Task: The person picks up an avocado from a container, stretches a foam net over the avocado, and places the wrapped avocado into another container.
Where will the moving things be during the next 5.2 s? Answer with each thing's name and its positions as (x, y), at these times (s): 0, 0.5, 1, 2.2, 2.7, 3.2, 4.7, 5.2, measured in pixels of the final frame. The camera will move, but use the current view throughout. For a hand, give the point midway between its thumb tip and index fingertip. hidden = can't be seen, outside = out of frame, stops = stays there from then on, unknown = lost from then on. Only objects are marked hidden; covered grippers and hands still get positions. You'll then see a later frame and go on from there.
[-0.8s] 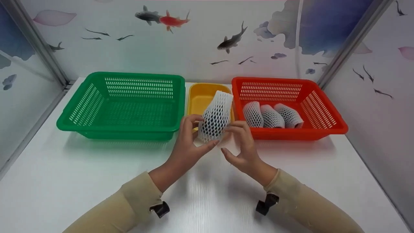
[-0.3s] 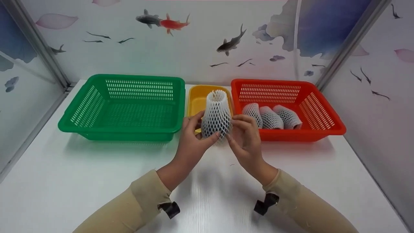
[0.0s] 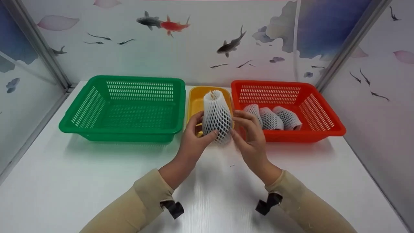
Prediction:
avocado in white foam net: (217, 118) (226, 116) (242, 115) (277, 114) (296, 109) (311, 106) hidden hidden
left hand: (215, 121) (220, 120) (235, 120) (265, 131) (265, 137) stops
right hand: (234, 126) (234, 124) (245, 122) (280, 117) (299, 109) (312, 104) unknown

